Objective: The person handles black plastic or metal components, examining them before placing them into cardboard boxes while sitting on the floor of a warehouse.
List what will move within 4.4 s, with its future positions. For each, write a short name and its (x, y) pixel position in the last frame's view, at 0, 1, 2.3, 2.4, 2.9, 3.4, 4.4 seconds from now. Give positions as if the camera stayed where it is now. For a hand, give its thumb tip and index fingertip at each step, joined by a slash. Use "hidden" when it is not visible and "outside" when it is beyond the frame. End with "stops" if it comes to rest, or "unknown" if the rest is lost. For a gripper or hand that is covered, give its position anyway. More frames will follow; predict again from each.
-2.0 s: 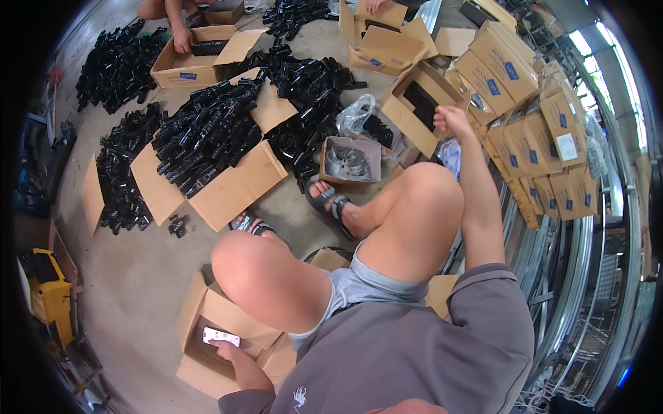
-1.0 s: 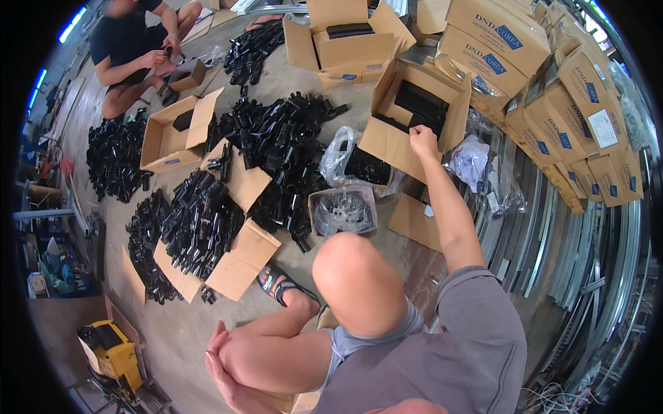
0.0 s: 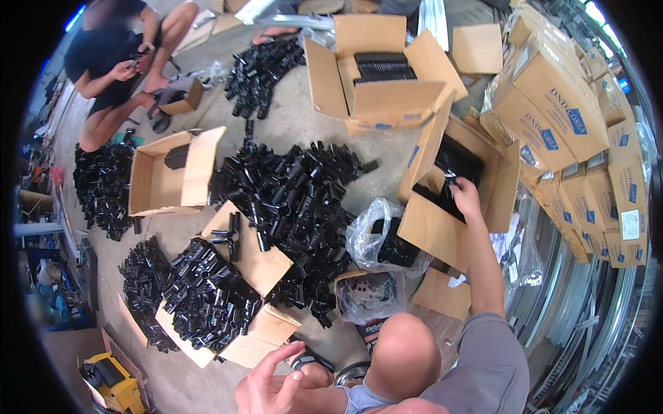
black metal pipe joint: (452, 180) (240, 309) (287, 309) (279, 312) (275, 336) (271, 335) (261, 345)
left hand: (301, 374)/(291, 345) (232, 306)/(235, 290) (260, 322)/(277, 301) (249, 317)/(276, 298) (261, 336)/(268, 311) (266, 340)/(268, 313) (234, 342)/(241, 317)
right hand: (452, 185)/(453, 182) (258, 326)/(259, 300) (316, 305)/(304, 280) (312, 310)/(303, 279) (287, 350)/(278, 316) (287, 347)/(278, 318) (430, 210)/(412, 209)

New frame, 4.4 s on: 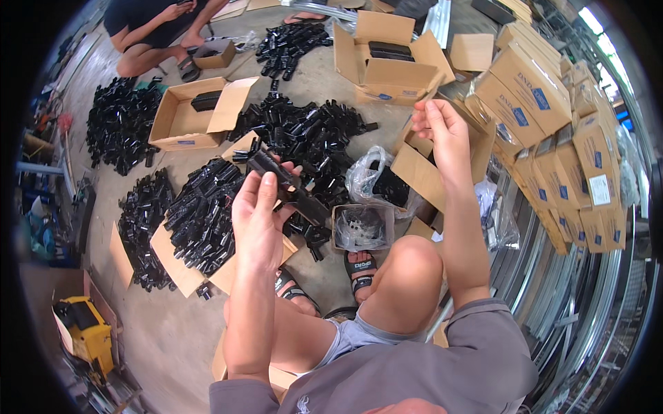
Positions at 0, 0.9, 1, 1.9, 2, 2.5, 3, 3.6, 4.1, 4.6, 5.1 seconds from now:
black metal pipe joint: (287, 187) (295, 191) (298, 190) (317, 195) (313, 191) (321, 181) (326, 176) (332, 181) (330, 181) (333, 182) (327, 180)
left hand: (268, 174)/(277, 162) (282, 176)/(285, 166) (285, 175)/(289, 166) (308, 179)/(317, 164) (309, 181)/(313, 164) (325, 186)/(307, 161) (330, 184)/(315, 164) (337, 189)/(319, 167) (335, 190)/(316, 167) (337, 192)/(318, 168) (332, 188)/(313, 167)
right hand: (416, 112)/(405, 116) (374, 185)/(377, 184) (377, 183)/(379, 182) (334, 173)/(332, 167) (327, 175)/(325, 170) (343, 174)/(336, 173) (348, 174)/(340, 173) stops

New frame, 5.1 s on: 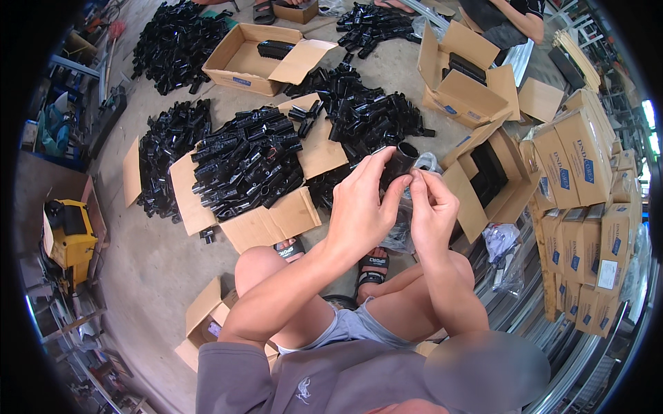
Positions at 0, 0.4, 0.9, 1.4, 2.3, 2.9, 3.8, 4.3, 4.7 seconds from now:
black metal pipe joint: (398, 169) (397, 170) (397, 170) (396, 183) (340, 222) (374, 172) (421, 138) (410, 140) (405, 142)
left hand: (403, 179)/(391, 151) (402, 180)/(389, 150) (401, 182)/(391, 152) (400, 179)/(395, 160) (337, 218)/(340, 215) (378, 189)/(369, 164) (415, 158)/(405, 131) (406, 161)/(398, 131) (399, 162)/(392, 130)
right hand: (417, 175)/(410, 171) (414, 175)/(406, 170) (413, 177)/(407, 174) (416, 159)/(399, 177) (378, 220)/(379, 217) (399, 181)/(399, 165) (433, 135)/(434, 136) (425, 143)/(429, 138) (420, 139)/(423, 146)

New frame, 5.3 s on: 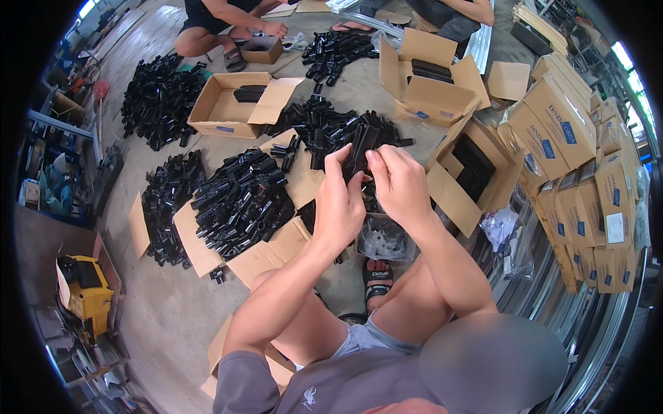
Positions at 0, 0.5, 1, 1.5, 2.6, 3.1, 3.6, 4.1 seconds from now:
black metal pipe joint: (358, 156) (353, 172) (357, 178) (339, 182) (321, 174) (328, 185) (339, 173) (334, 174)
left hand: (357, 174)/(349, 149) (354, 168)/(355, 159) (351, 176)/(357, 168) (361, 210)/(345, 179) (326, 186)/(342, 160) (333, 204)/(353, 169) (337, 180)/(347, 169) (340, 180)/(342, 172)
right hand: (371, 157)/(378, 158) (431, 126)/(418, 155) (414, 202)/(416, 208) (419, 208)/(419, 207) (376, 196)/(371, 189) (357, 205)/(358, 199) (358, 210)/(362, 180) (365, 205)/(370, 180)

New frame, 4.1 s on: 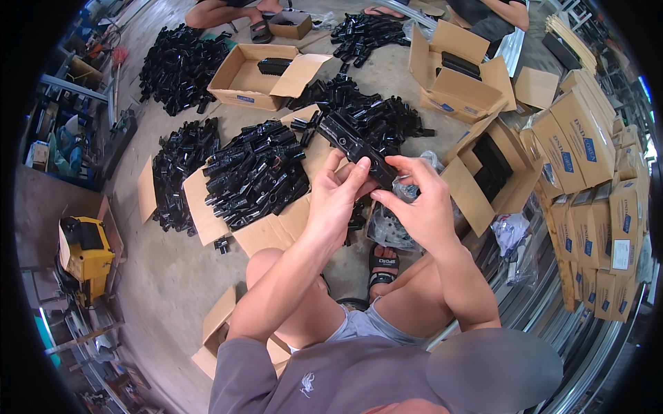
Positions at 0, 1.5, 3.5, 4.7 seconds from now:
black metal pipe joint: (357, 151) (372, 150) (358, 160) (374, 158)
left hand: (363, 158)/(365, 150) (368, 167)/(358, 147) (381, 176)/(366, 168) (371, 180)/(368, 161)
right hand: (385, 187)/(394, 161) (383, 190)/(384, 172) (376, 193)/(380, 161) (386, 177)/(384, 171)

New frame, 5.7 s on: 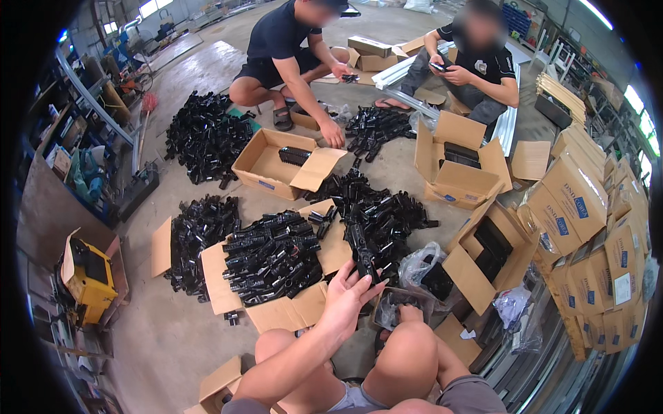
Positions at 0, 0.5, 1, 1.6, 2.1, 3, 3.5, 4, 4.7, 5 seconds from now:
black metal pipe joint: (363, 255) (365, 255) (362, 258) (363, 255) (359, 238) (366, 231) (367, 233) (370, 236) (368, 239) (366, 239)
left hand: (371, 277)/(364, 257) (371, 277)/(366, 260) (370, 280)/(367, 263) (368, 279)/(364, 260) (375, 265)/(359, 241) (382, 263)/(354, 231) stops
right hand: (400, 319)/(401, 319) (399, 319)/(402, 318) (393, 313)/(397, 314) (395, 306)/(400, 307) (420, 247)/(417, 238) (388, 252)/(388, 241) (387, 252)/(389, 245) (383, 249)/(391, 250) (380, 254)/(391, 258) (378, 254)/(388, 253)

